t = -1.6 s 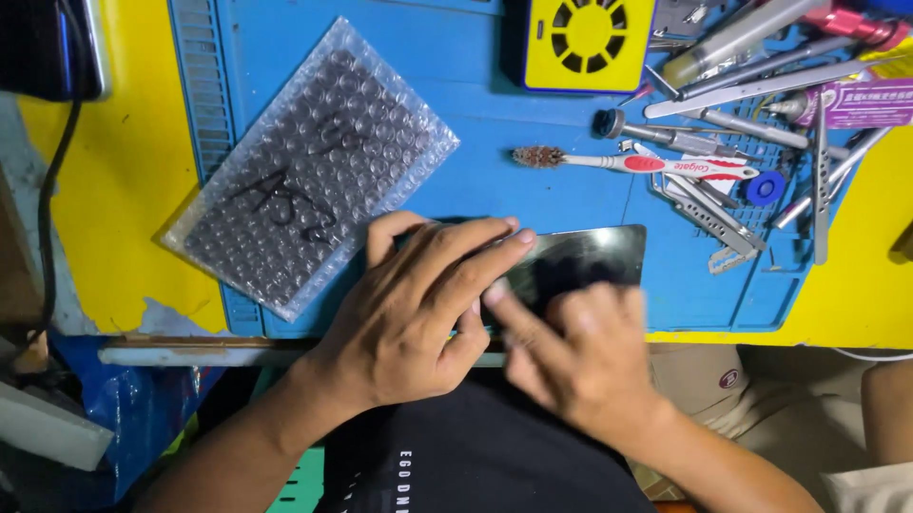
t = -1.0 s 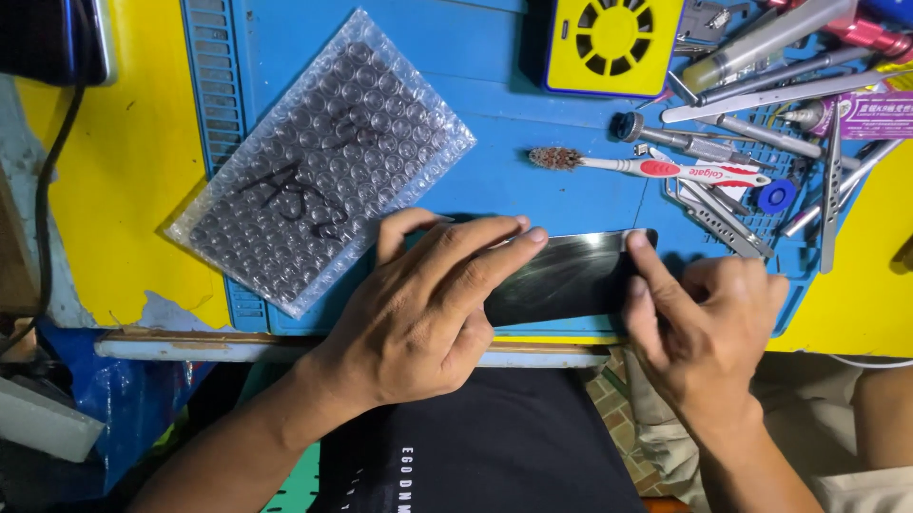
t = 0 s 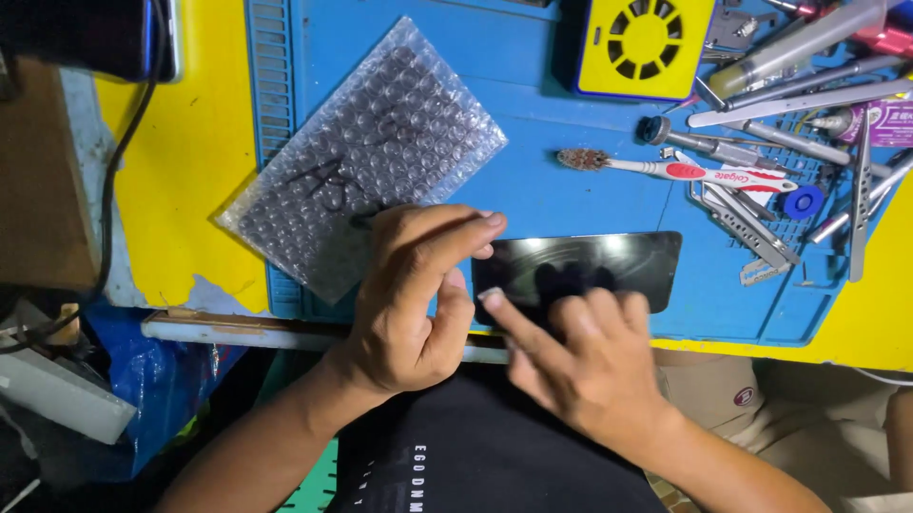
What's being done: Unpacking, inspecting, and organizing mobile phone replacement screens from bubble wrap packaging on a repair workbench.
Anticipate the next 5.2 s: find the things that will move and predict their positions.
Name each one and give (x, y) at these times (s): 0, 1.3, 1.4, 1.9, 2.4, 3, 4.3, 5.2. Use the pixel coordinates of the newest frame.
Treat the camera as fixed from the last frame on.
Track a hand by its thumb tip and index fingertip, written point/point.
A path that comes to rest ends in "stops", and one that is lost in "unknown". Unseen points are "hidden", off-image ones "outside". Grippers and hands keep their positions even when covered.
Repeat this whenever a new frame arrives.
black phone replacement screen with metal back: (573, 274) (554, 261) (554, 263) (559, 265) (570, 278) stops
small white cleaning wipe: (489, 295) (479, 246) (501, 250) (485, 250) (642, 289) (657, 279) (655, 290) hidden
left hand: (441, 267)/(491, 224) (489, 346)/(501, 323) (493, 348)/(503, 325) (494, 346)/(508, 324) (527, 331)/(534, 315) (559, 320)/(566, 277) stops
right hand: (514, 334)/(500, 289) (502, 297)/(482, 250) (518, 300)/(497, 252) (505, 307)/(491, 253) (654, 335)/(653, 292) (654, 331)/(658, 289) (664, 330)/(666, 290) (661, 314)/(660, 271)

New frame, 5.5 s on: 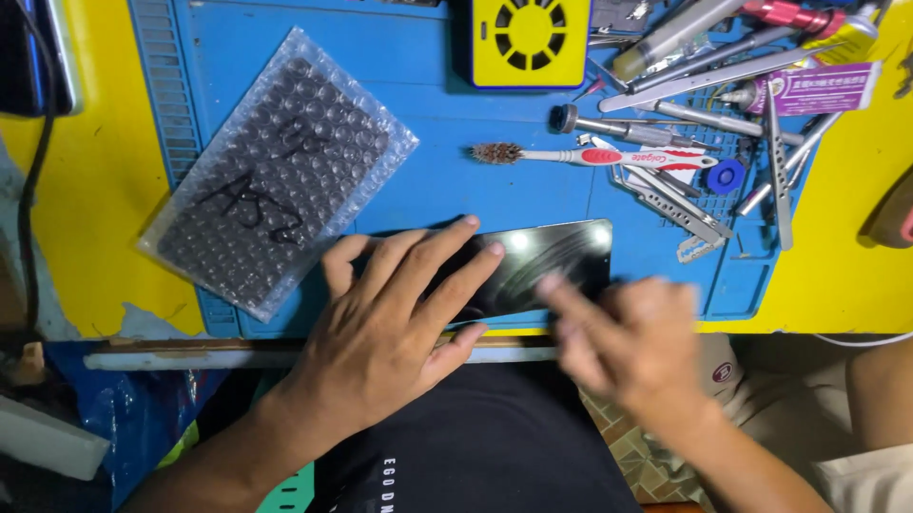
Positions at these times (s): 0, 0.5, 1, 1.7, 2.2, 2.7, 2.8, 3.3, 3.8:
black phone replacement screen with metal back: (514, 271) (503, 272) (506, 275) (501, 272) (531, 267) (544, 271) (544, 276) (587, 324) (528, 268)
small white cleaning wipe: hidden hidden hidden (427, 314) (604, 265) (619, 312) (678, 281) hidden hidden
left hand: (476, 327)/(495, 255) (409, 308)/(456, 250) (375, 293)/(434, 237) (384, 293)/(419, 251) (493, 325)/(515, 255) (499, 321)/(534, 258) (499, 320)/(538, 258) (526, 386)/(559, 231) (467, 263)/(570, 265)
right hand: (561, 322)/(546, 282) (583, 290)/(575, 243) (566, 287)/(555, 246) (460, 352)/(436, 312) (610, 296)/(611, 264) (625, 337)/(632, 308) (688, 308)/(695, 282) (813, 150)/(810, 135) (757, 258)/(798, 141)

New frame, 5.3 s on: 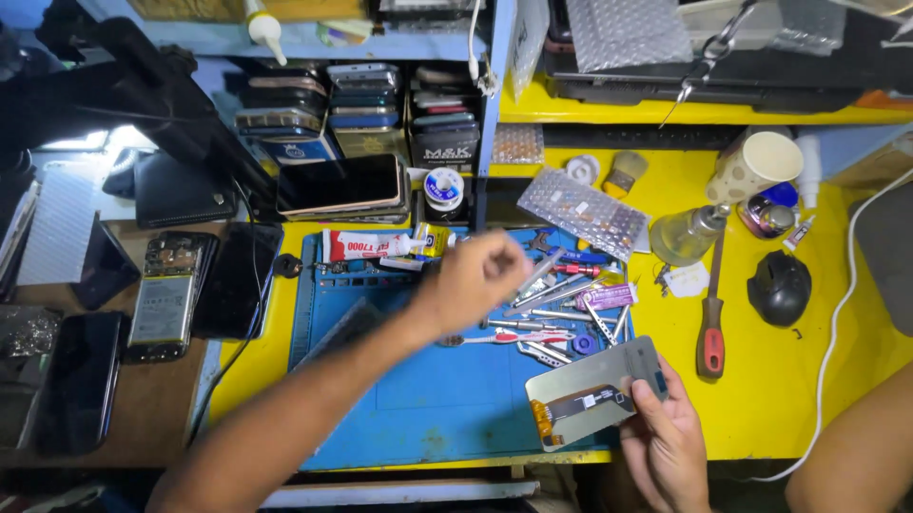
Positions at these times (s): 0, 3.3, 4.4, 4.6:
black phone replacement screen with metal back: (595, 393) (614, 400) (565, 368) (592, 352)
plain bubble wrap pouch: hidden hidden (465, 478) (463, 454)
right hand: (640, 384)/(648, 353) (656, 396)/(668, 367) (600, 365)/(621, 323) (624, 348)/(652, 310)

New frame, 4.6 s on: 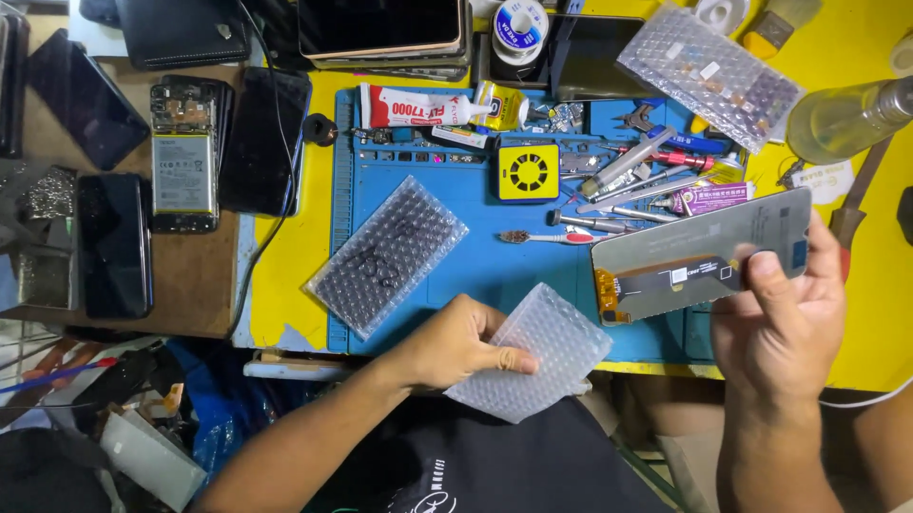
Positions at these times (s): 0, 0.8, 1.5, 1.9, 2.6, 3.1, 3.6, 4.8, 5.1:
black phone replacement screen with metal back: (702, 258) (577, 308) (535, 345) (547, 337) (527, 317) (539, 319) (543, 345) (516, 384) (546, 362)
plain bubble wrap pouch: (531, 353) (520, 370) (518, 362) (529, 354) (523, 318) (535, 321) (540, 345) (513, 387) (518, 393)
left hand: (535, 366)/(524, 366) (501, 311)/(576, 353) (495, 303)/(577, 353) (497, 309)/(576, 351) (412, 274)/(494, 280) (491, 345)/(508, 320) (526, 403)/(541, 388) (481, 369)/(570, 399) (479, 371)/(572, 402)
right hand: (756, 259)/(801, 212) (621, 289)/(626, 230) (595, 298)/(575, 281) (618, 291)/(609, 269) (623, 326)/(619, 305) (634, 328)/(629, 308) (616, 314)/(598, 300) (568, 342)/(568, 350) (602, 321)/(593, 328)

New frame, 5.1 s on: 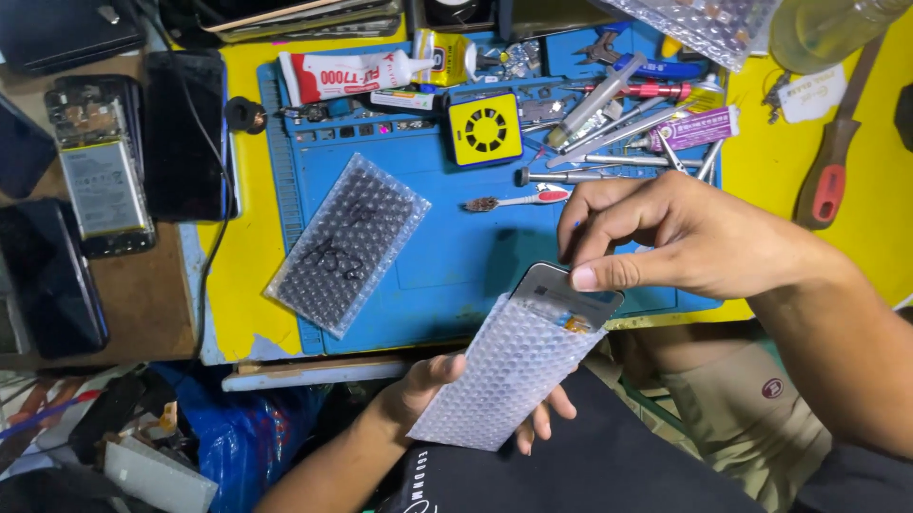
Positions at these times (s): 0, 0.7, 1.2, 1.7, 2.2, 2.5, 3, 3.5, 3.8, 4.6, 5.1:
black phone replacement screen with metal back: (531, 339) (540, 317) (540, 304) (537, 297) (535, 294) (525, 304) (535, 318) (503, 362) (488, 339) (471, 284) (437, 278)
bubble-wrapped screen marked OP A52: (348, 244) (348, 244) (348, 244) (348, 244) (348, 244) (348, 244) (348, 244) (348, 244) (348, 244) (346, 259) (495, 352)
plain bubble wrap pouch: (506, 373) (505, 369) (500, 363) (493, 360) (481, 352) (462, 353) (504, 349) (499, 367) (486, 342) (468, 285) (437, 278)
left hand: (460, 359)/(566, 373) (460, 353)/(563, 378) (457, 333)/(563, 363) (452, 312)/(561, 343) (450, 307)/(549, 342) (451, 308)/(531, 343) (484, 302)/(570, 342) (478, 314)/(570, 364) (437, 315)/(433, 335) (301, 255)/(399, 239) (481, 305)/(565, 327)
right hand: (584, 289)/(576, 296) (593, 260)/(586, 268) (585, 240)/(586, 253) (578, 229)/(574, 239) (582, 235)/(579, 245) (598, 253)/(597, 261) (597, 258)/(601, 272) (572, 297)/(561, 313) (568, 305)/(558, 292) (538, 272)/(533, 258) (576, 291)/(557, 288)

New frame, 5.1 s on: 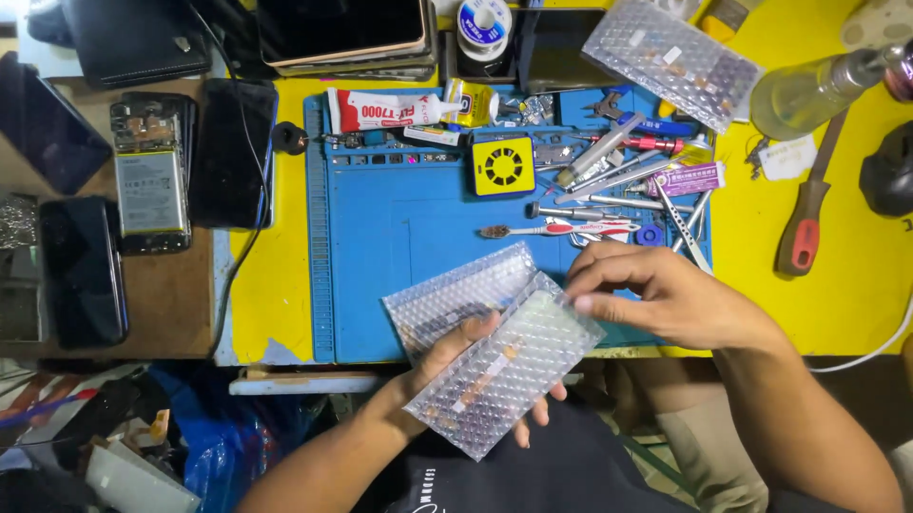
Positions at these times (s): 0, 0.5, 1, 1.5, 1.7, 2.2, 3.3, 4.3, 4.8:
bubble-wrapped screen marked OP A52: (504, 366) (490, 366) (486, 307) (386, 264) (348, 259) (352, 262) (325, 267) (353, 246) (365, 239)
plain bubble wrap pouch: (456, 296) (456, 296) hidden hidden hidden hidden hidden (395, 258) hidden
bubble-wrapped screen with white stickers: (672, 64) (672, 64) (672, 64) (668, 59) (663, 57) (706, 54) hidden (700, 63) (700, 63)
bubble-wrapped screen with copper-toned back: outside outside outside outside outside outside outside (544, 236) (522, 261)
left hand: (494, 320)/(570, 347) (488, 368)/(486, 374) (484, 321)/(476, 257) (385, 263)/(360, 212) (347, 251)/(306, 213) (348, 258)/(297, 220) (376, 321)/(341, 297) (386, 290)/(290, 216) (397, 287)/(305, 216)
right hand: (583, 310)/(565, 308) (565, 310)/(553, 300) (631, 279)/(622, 274) (722, 89)/(732, 63) (681, 82)/(719, 9) (727, 52)/(737, 39) outside (549, 312)/(541, 273) (533, 326)/(523, 299)

